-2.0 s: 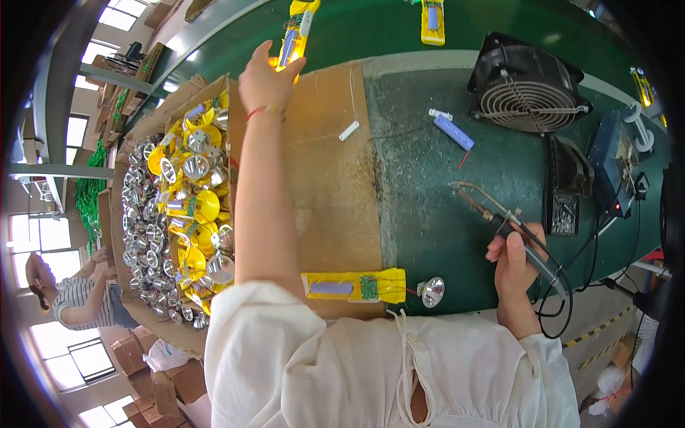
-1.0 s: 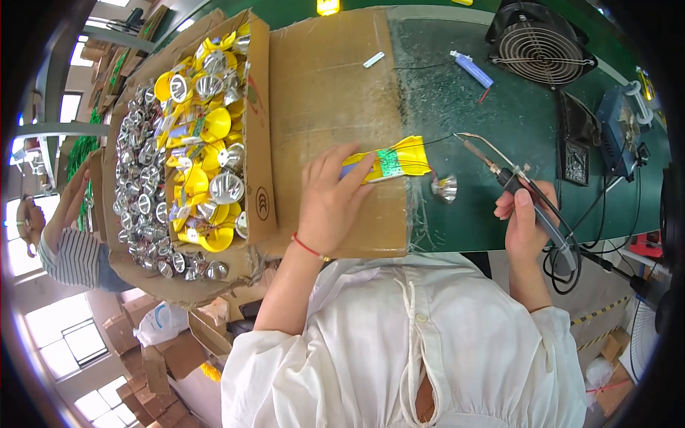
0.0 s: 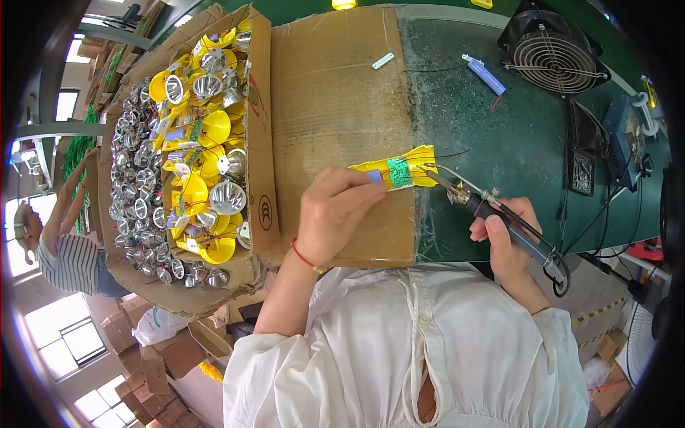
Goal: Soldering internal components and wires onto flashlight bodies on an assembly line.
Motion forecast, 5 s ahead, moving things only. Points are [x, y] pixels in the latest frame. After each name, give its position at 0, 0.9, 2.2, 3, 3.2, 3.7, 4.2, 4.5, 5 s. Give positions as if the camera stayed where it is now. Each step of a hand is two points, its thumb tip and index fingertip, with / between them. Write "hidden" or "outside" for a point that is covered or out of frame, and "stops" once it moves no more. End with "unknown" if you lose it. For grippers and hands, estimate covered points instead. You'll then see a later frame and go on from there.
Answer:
soldering iron with solder feed tube: [495, 216] [480, 218] [503, 224] [486, 225] [485, 220] [487, 219] [486, 218] [485, 218] [479, 220]
left hand: [375, 192]/[378, 182] [381, 181]/[378, 176] [341, 193]/[325, 171] [375, 182]/[378, 167] [396, 193]/[370, 170] [366, 187]/[363, 174] [388, 190]/[388, 181] [390, 194]/[391, 191] [391, 195]/[393, 187]
right hand: [490, 215]/[492, 205] [467, 212]/[472, 203] [500, 224]/[503, 215] [482, 220]/[487, 211] [476, 215]/[482, 209] [479, 215]/[486, 209] [476, 210]/[481, 207] [477, 212]/[481, 207] [471, 217]/[478, 213]

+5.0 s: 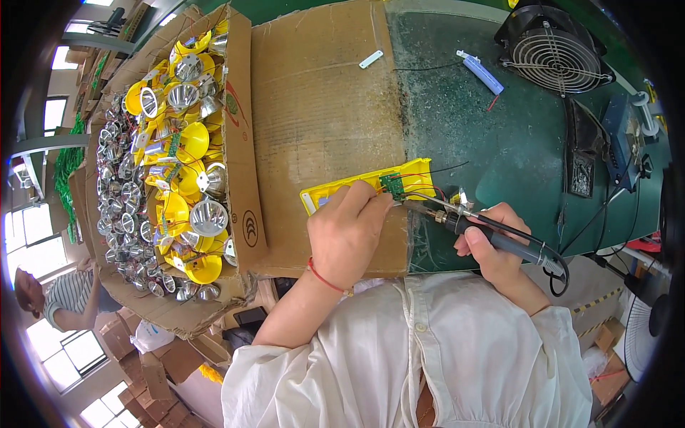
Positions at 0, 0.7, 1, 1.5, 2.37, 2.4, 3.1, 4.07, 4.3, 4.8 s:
soldering iron with solder feed tube: [476, 230] [477, 232] [485, 233] [511, 226] [527, 196] [530, 196] [537, 183] [528, 184] [528, 185] [545, 189]
yellow flashlight body with reflector: [369, 187] [371, 186] [370, 186] [368, 186] outside outside stops
yellow flashlight body with reflector: hidden hidden hidden hidden hidden hidden hidden [131, 99] [105, 128] [385, 161]
left hand: [383, 205]/[385, 197] [384, 203]/[383, 198] [382, 204]/[384, 196] [380, 212]/[383, 196] [333, 10]/outside [346, 14]/[323, 4] [170, 137]/[163, 116] [130, 87]/[133, 89] [102, 132]/[101, 109] [397, 175]/[318, 133]
right hand: [468, 228]/[475, 222] [469, 229]/[475, 223] [478, 229]/[483, 223] [505, 221]/[508, 213] [524, 188]/[526, 185] [525, 189]/[527, 186] [538, 173]/[534, 171] [529, 174]/[526, 177] [523, 173]/[523, 172] [545, 183]/[539, 183]

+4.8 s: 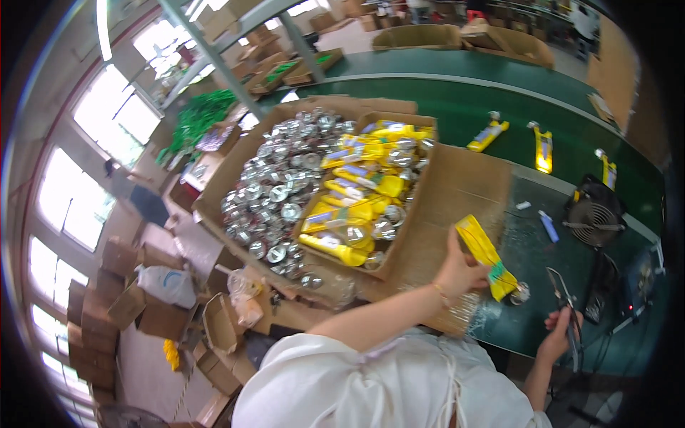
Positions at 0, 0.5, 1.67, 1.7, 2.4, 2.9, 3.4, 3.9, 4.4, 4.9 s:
blue cylindrical battery with wires: hidden hidden hidden hidden hidden hidden hidden [433, 151] [470, 249] [468, 257]
left hand: [489, 267]/[455, 230] [322, 28]/[317, 26] [390, 193]/[392, 186] [390, 192]/[391, 185] [370, 155]/[368, 151] [327, 58]/[324, 56] [371, 136]/[371, 127] [440, 128]/[434, 125] [472, 230]/[461, 231] [467, 238]/[458, 242]

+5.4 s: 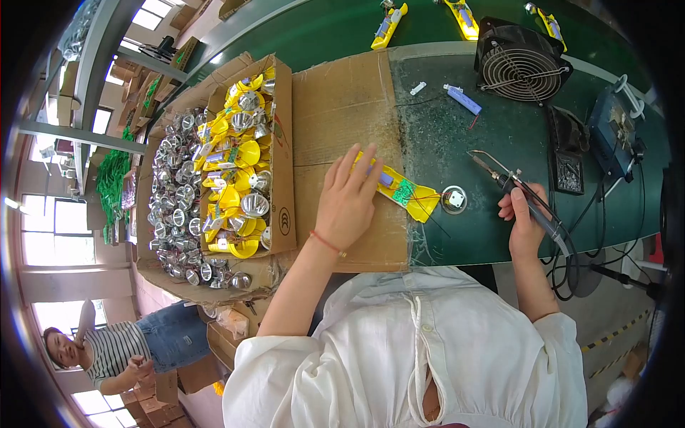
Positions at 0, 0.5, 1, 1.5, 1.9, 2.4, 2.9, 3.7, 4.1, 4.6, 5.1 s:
soldering iron with solder feed tube: [524, 198] [523, 198] [522, 199] [526, 195] [521, 195] [522, 193] [521, 195] [521, 194] [528, 179] [519, 209] [494, 243]
yellow flashlight body with reflector: [395, 186] [408, 199] stops
blue cylindrical battery with wires: [378, 175] [390, 200] stops
small white LED strip: [417, 88] [417, 88] [417, 87] [356, 112] [351, 198] [360, 207] stops
left hand: [367, 189]/[380, 160] [396, 188]/[390, 160] [419, 92]/[418, 78] [351, 112]/[357, 98] [346, 190]/[350, 185] [359, 196]/[362, 193] [357, 197]/[357, 188] [400, 212]/[409, 201] [433, 205]/[433, 200] [420, 202]/[418, 197] [413, 206]/[413, 201]

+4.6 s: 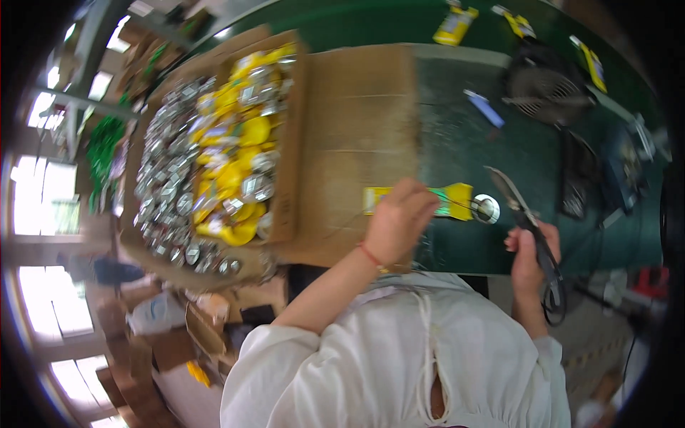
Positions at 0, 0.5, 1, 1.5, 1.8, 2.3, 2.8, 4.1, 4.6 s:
soldering iron with solder feed tube: [529, 227] [502, 257] [495, 253] [507, 250] [552, 253] [570, 260] [508, 269] [505, 245] [507, 245]
left hand: [435, 206]/[434, 200] [427, 209]/[427, 204] [429, 207]/[428, 203] [431, 205]/[428, 203] [427, 205]/[424, 203] [409, 223]/[410, 214] [410, 225]/[415, 214] [425, 213]/[426, 210] [424, 212]/[425, 209]
right hand: [525, 229]/[530, 219] [495, 258]/[503, 251] [489, 245]/[493, 244] [506, 247]/[509, 242] [550, 252]/[555, 247] [566, 264]/[576, 258] [499, 268]/[508, 256] [503, 239]/[507, 237] [503, 239]/[506, 238]

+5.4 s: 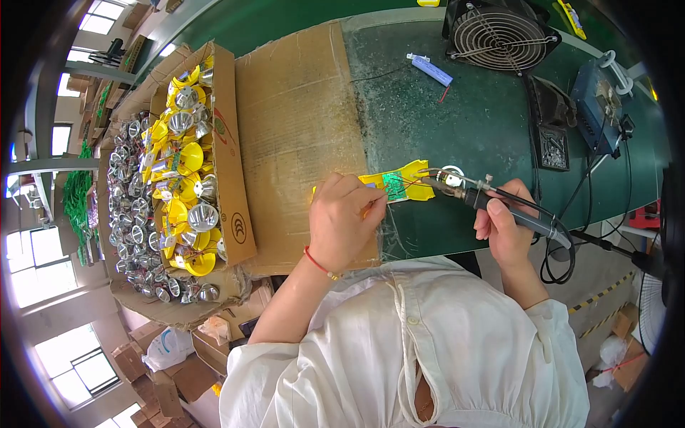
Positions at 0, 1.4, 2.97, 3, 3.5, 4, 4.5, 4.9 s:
soldering iron with solder feed tube: [492, 203] [510, 177] [507, 179] [506, 180] [512, 180] [529, 192] [524, 193] [521, 190]
yellow flashlight body with reflector: hidden hidden [177, 112] [177, 113] [212, 105] [382, 170] stops
yellow flashlight body with reflector: hidden hidden hidden hidden [192, 135] [350, 204] [352, 237] [352, 236]
left hand: [379, 199]/[379, 194] [224, 26]/[223, 2] [164, 142]/[163, 117] [162, 141]/[161, 116] [178, 132]/[188, 88] [369, 197]/[383, 147] [390, 264]/[403, 203] [322, 204]/[310, 207]
right hand: [490, 199]/[489, 197] [507, 171]/[507, 171] [502, 170]/[502, 171] [502, 170]/[502, 170] [508, 170]/[508, 173] [529, 185]/[525, 184] [525, 184]/[522, 181] [522, 185]/[520, 181]

